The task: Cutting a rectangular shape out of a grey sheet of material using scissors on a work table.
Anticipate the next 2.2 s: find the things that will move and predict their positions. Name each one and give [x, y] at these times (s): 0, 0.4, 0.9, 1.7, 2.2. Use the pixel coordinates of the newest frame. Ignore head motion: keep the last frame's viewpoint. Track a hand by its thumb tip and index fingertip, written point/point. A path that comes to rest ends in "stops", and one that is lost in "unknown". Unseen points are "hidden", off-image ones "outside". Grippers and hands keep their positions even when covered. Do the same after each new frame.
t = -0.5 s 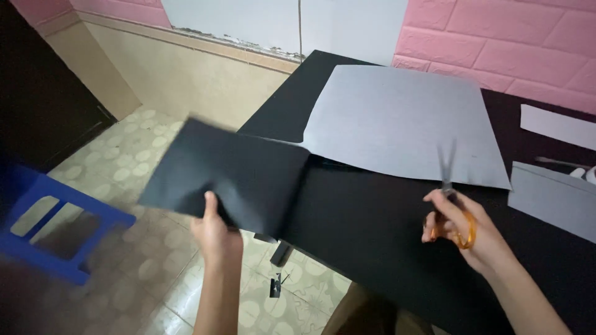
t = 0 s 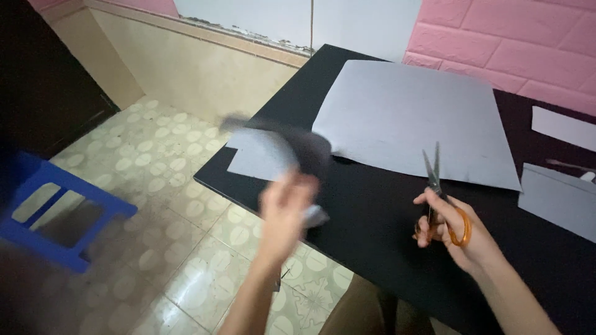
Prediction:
large grey sheet with black underside: [382, 144] [382, 155] [402, 153] [409, 165] [408, 168]
orange-handled scissors: [438, 197] [484, 216] [512, 158] [430, 331] [393, 290]
left hand: [308, 184]/[309, 172] [295, 195]/[269, 176] [362, 228]/[338, 214] [361, 226]/[361, 245] [360, 230]/[359, 250]
right hand: [427, 194]/[415, 201] [456, 213]/[457, 208] [493, 175]/[512, 158] [420, 330]/outside [376, 284]/[377, 305]

